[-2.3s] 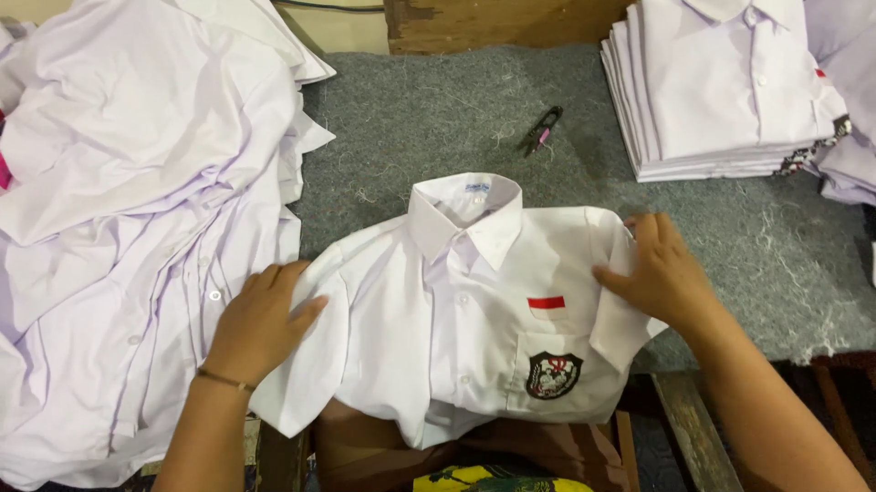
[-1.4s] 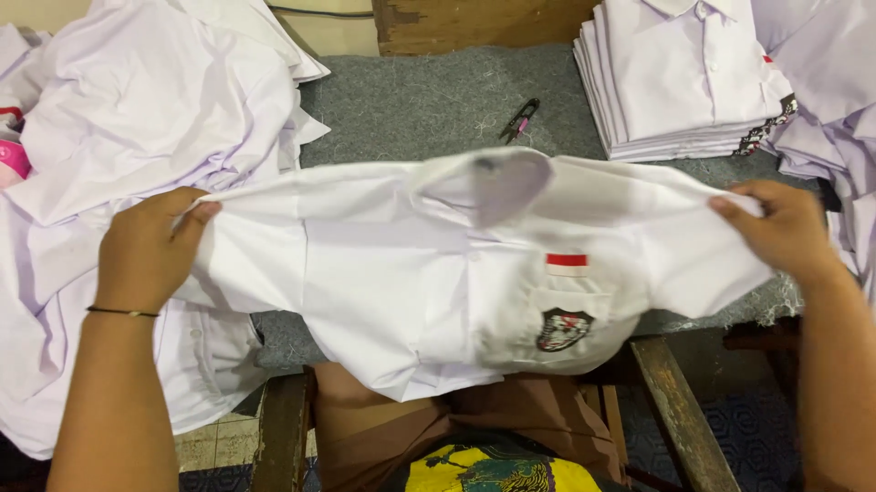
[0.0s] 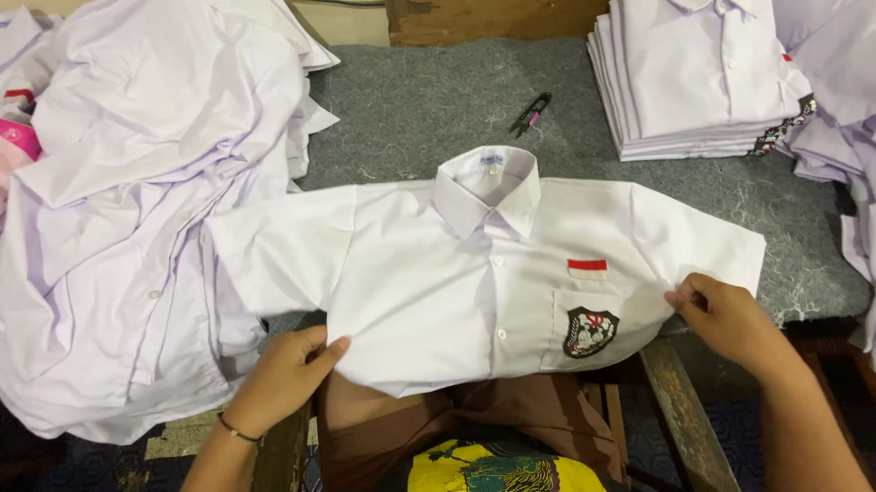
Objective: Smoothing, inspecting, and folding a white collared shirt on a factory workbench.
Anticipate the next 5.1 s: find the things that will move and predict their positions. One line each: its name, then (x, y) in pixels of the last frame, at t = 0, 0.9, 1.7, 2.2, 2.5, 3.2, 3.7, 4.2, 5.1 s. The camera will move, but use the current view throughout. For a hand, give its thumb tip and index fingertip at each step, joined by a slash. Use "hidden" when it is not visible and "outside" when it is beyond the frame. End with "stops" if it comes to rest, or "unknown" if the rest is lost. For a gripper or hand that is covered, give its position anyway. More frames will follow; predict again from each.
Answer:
white collared shirt with badge: (495, 280) (488, 301) (493, 300) stops
left hand: (349, 343)/(327, 374) (505, 268)/(484, 215) (495, 269)/(482, 215) (497, 270)/(474, 218) (500, 269)/(476, 219) (461, 212)/(464, 182) (465, 166)/(456, 164) (452, 155)/(452, 154) (457, 152)/(448, 165)
right hand: (670, 298)/(688, 316) (462, 197)/(467, 171) (452, 172)/(456, 156) (450, 168)/(456, 151) (456, 167)/(467, 152) (460, 242)/(464, 205) (459, 241)/(460, 209) stops

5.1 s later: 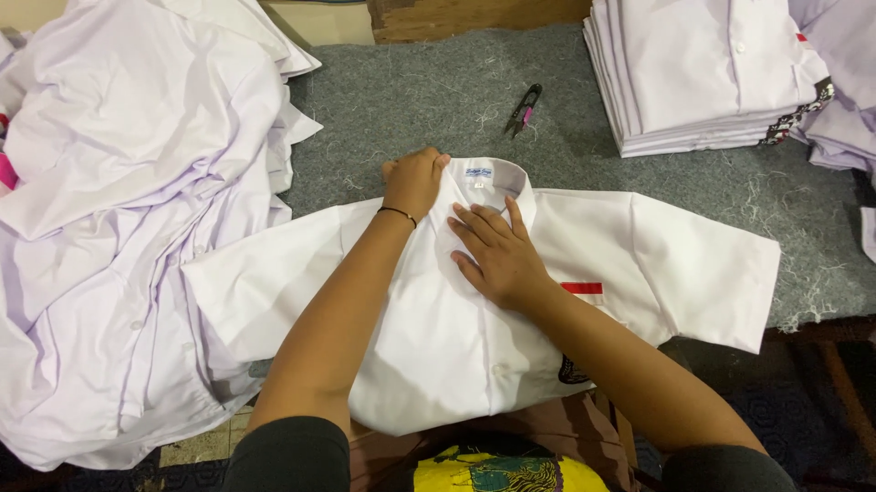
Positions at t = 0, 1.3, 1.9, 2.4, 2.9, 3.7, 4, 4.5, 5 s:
left hand: (446, 157)/(439, 170) (496, 262)/(492, 219) (501, 263)/(494, 220) (467, 240)/(475, 229) (480, 234)/(484, 225) (483, 227)/(481, 221) (487, 223)/(481, 219) stops
right hand: (454, 255)/(451, 224) (488, 162)/(507, 164) (503, 190)/(493, 181) (496, 229)/(483, 220) (497, 235)/(488, 228) (494, 231)/(493, 226) stops

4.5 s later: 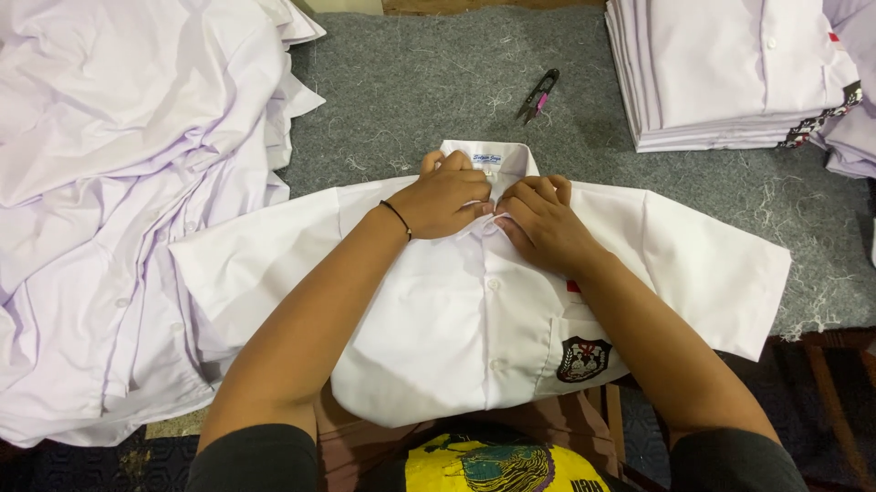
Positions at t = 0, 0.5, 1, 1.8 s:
left hand: (492, 210)/(480, 206) (493, 209)/(486, 202) (478, 217)/(478, 209) (475, 230)/(478, 188)

